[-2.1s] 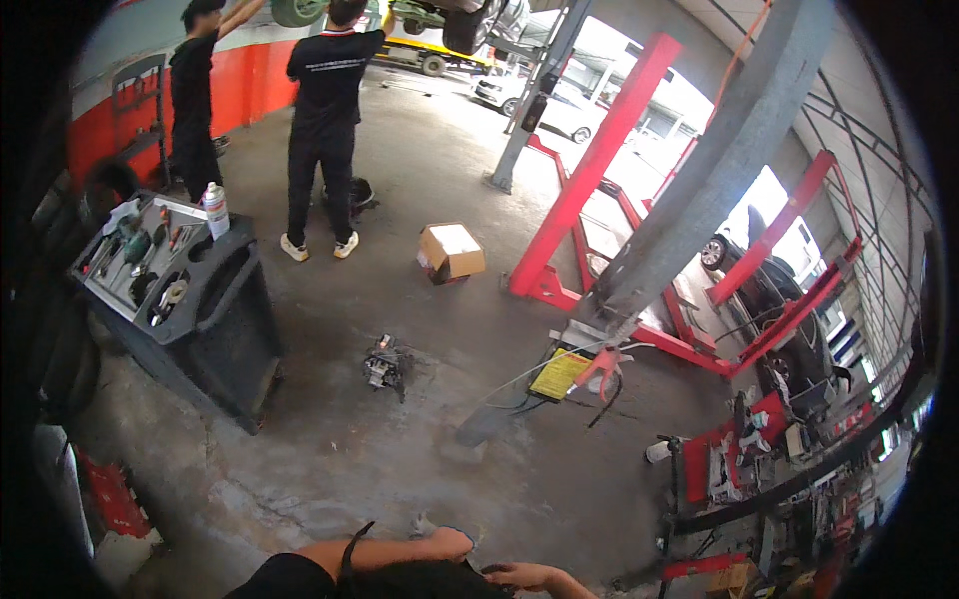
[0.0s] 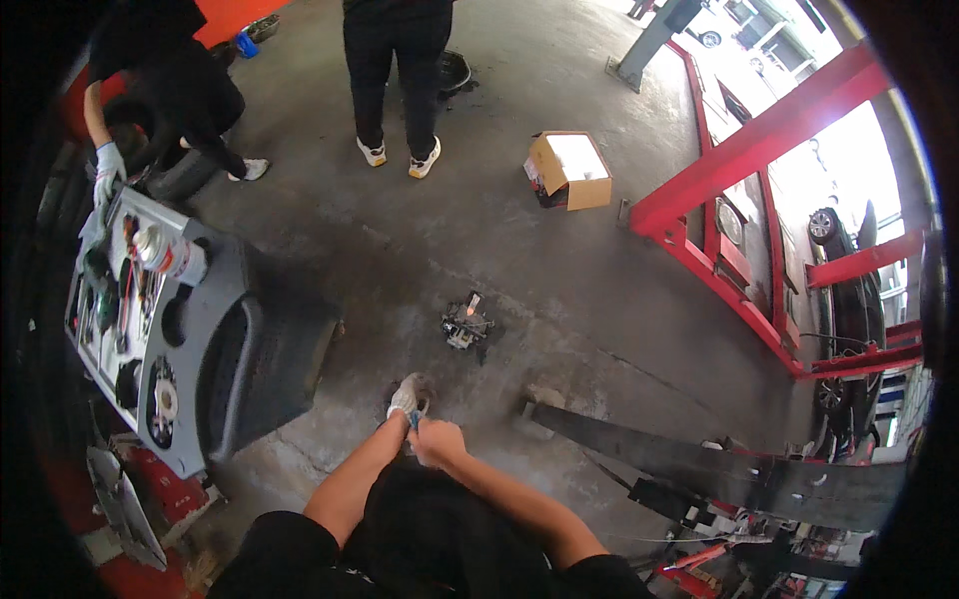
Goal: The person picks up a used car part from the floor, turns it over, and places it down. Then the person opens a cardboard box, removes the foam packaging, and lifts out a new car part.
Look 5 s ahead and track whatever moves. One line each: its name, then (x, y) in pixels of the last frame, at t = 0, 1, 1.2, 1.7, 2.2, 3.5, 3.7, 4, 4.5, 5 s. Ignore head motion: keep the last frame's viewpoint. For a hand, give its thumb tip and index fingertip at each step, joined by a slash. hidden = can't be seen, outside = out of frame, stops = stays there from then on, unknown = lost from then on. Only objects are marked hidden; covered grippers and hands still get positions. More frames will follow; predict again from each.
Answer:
left hand: (426, 385)/(424, 379) (478, 356)/(484, 366) (483, 353)/(488, 365) (495, 369)/(492, 368) (479, 343)/(476, 347) (497, 380)/(489, 377) (473, 318)/(470, 314) (465, 317)/(465, 306) (461, 301)/(462, 293) (465, 312)/(461, 306)
right hand: (409, 431)/(422, 435) (470, 373)/(475, 376) (473, 369)/(478, 370) (507, 361)/(509, 364) (469, 369)/(479, 353) (509, 338)/(515, 325) (518, 333)/(527, 323) (511, 330)/(514, 326) stops

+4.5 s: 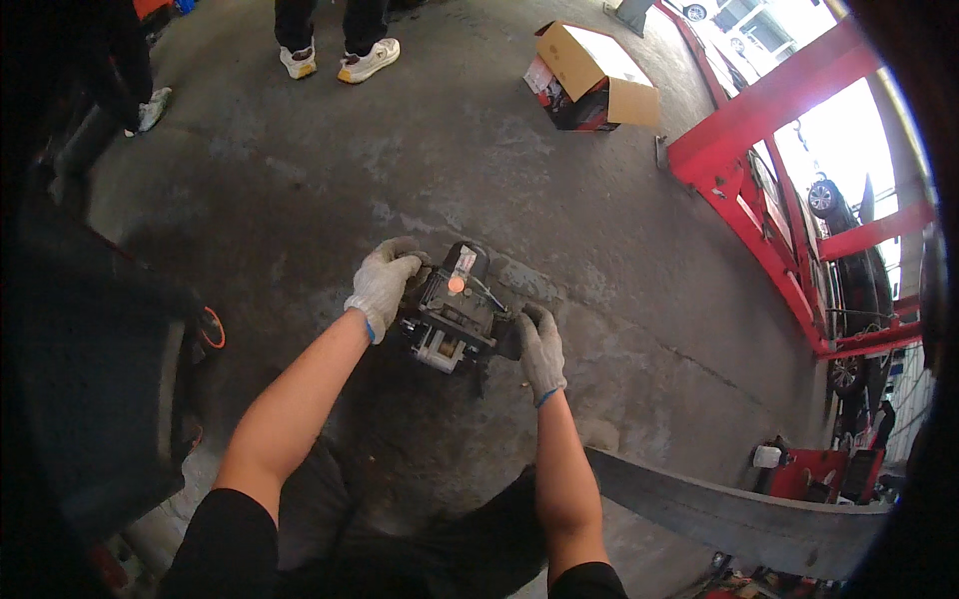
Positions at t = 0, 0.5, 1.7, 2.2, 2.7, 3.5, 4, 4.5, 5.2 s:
used metal transmission valve body: (457, 311) (458, 316) (450, 306) (468, 315) (474, 306) (461, 308) (478, 305) (470, 303) (469, 296)
left hand: (417, 261)/(418, 245) (427, 287)/(418, 275) (411, 274)/(390, 260) (421, 252)/(399, 239) (406, 233)/(387, 223) (377, 249)/(364, 238) (388, 235)/(374, 225) (389, 222)/(375, 216) (399, 207)/(385, 205)
right hand: (521, 317)/(529, 307) (523, 311)/(528, 307) (478, 309)/(492, 296) (506, 296)/(518, 308) (555, 304)/(534, 317) (534, 314)/(519, 304) (535, 318)/(535, 309) (541, 310)/(524, 304) (549, 317)/(526, 307)

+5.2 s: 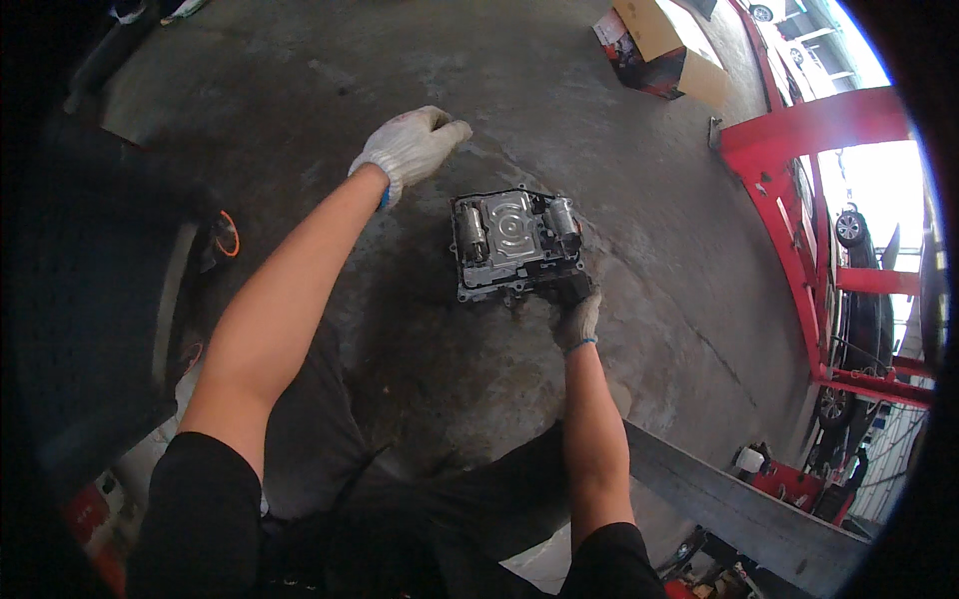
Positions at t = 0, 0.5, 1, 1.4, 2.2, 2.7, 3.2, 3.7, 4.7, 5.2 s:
used metal transmission valve body: (517, 244) (510, 243) (510, 244) (508, 247) (507, 249) (514, 253) (509, 251) (504, 245) (493, 241) (504, 236)
left hand: (467, 130)/(444, 126) (468, 143)/(444, 133) (477, 152)/(455, 141) (475, 151)/(453, 142) (470, 144)/(457, 133) (471, 148)/(467, 131) (473, 148)/(466, 141) (466, 155)/(457, 143) (454, 198)/(439, 156) (477, 279)/(433, 206)
right hand: (596, 281)/(573, 265) (591, 282)/(565, 276) (593, 272)/(580, 279) (590, 276)/(579, 282) (578, 284)/(560, 280) (564, 294)/(566, 299) (576, 292)/(567, 294) (578, 283)/(567, 284) (576, 271)/(565, 281) (580, 262)/(568, 282)

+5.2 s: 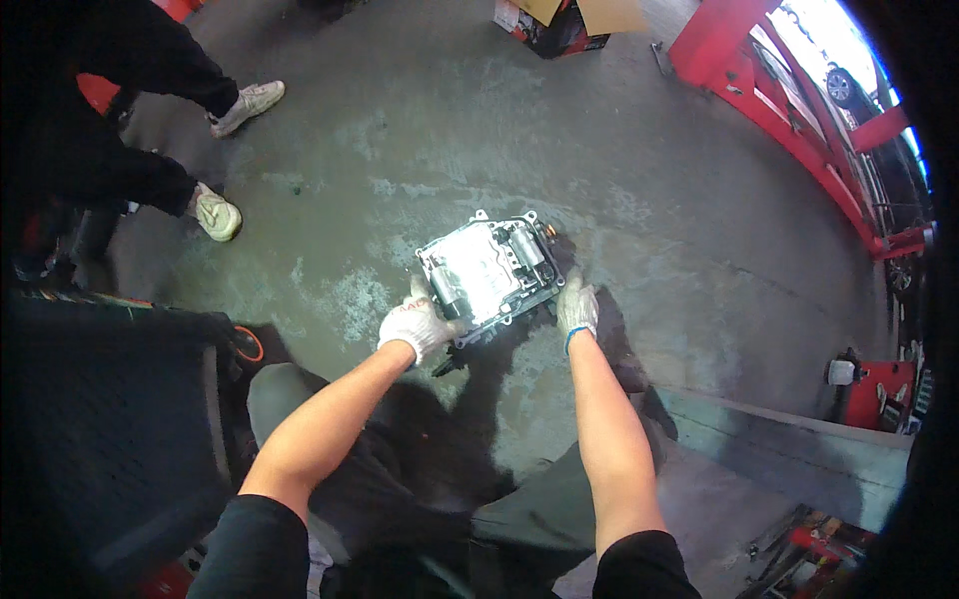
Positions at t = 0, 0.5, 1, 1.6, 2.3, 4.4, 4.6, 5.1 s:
left hand: (470, 328)/(410, 275) (477, 316)/(447, 335) (474, 320)/(438, 295) (466, 319)/(438, 265) (481, 337)/(475, 318) (381, 212)/(377, 212) (377, 208)/(374, 210) (384, 212)/(379, 213)
right hand: (577, 266)/(579, 287) (580, 266)/(583, 286) (582, 266)/(587, 285) (577, 269)/(584, 284) (554, 295)/(560, 259) (570, 261)/(574, 276) (561, 235)/(572, 246) (526, 225)/(554, 253)

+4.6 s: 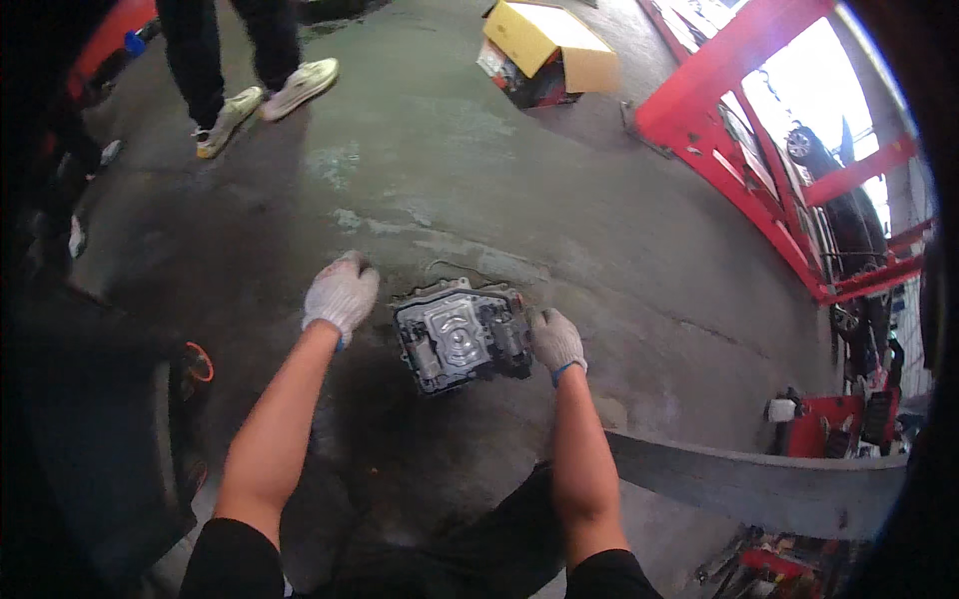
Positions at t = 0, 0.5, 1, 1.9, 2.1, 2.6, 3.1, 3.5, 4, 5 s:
left hand: (370, 272)/(362, 269) (377, 278)/(366, 273) (381, 280)/(370, 274) (382, 282)/(371, 274) (385, 285)/(374, 276) (391, 285)/(380, 272) (384, 276)/(384, 276) (383, 278)/(380, 273) (406, 297)/(395, 285) (286, 500)/(295, 487)
right hand: (535, 310)/(540, 317) (504, 298)/(523, 322) (505, 304)/(530, 322) (543, 296)/(544, 297) (524, 301)/(524, 301) (521, 301)/(523, 300) (519, 292)/(523, 299) (515, 295)/(519, 302) (511, 300)/(525, 294) (289, 419)/(319, 341)

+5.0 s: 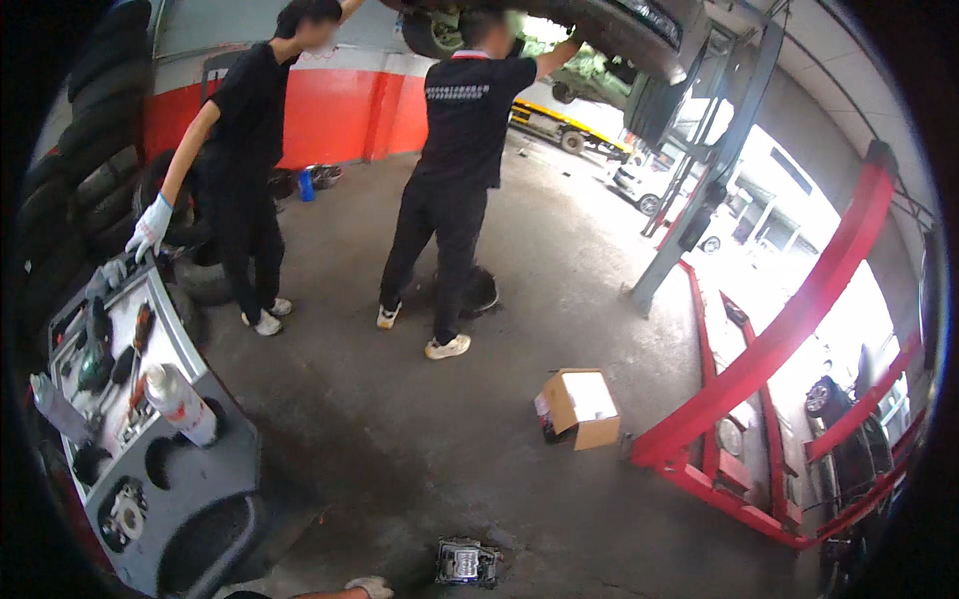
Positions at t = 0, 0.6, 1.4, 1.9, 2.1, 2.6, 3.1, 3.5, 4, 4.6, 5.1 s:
left hand: (390, 590)/(390, 588) (357, 586)/(352, 575) (421, 511)/(410, 515) (415, 466)/(417, 479) (514, 456)/(512, 471) (477, 319)/(463, 329) (495, 362)/(500, 367) (521, 346)/(512, 368) (516, 353)/(509, 354) (568, 386)/(568, 392) (627, 414)/(636, 410)
right hand: (448, 568)/(454, 557) (426, 552)/(417, 546) (430, 549)/(410, 544) (463, 527)/(449, 532) (490, 484)/(481, 488) (519, 376)/(515, 374) (503, 335)/(493, 331) (513, 372)/(519, 380) (529, 355)/(519, 370) (590, 352)/(593, 351) (638, 405)/(650, 397)

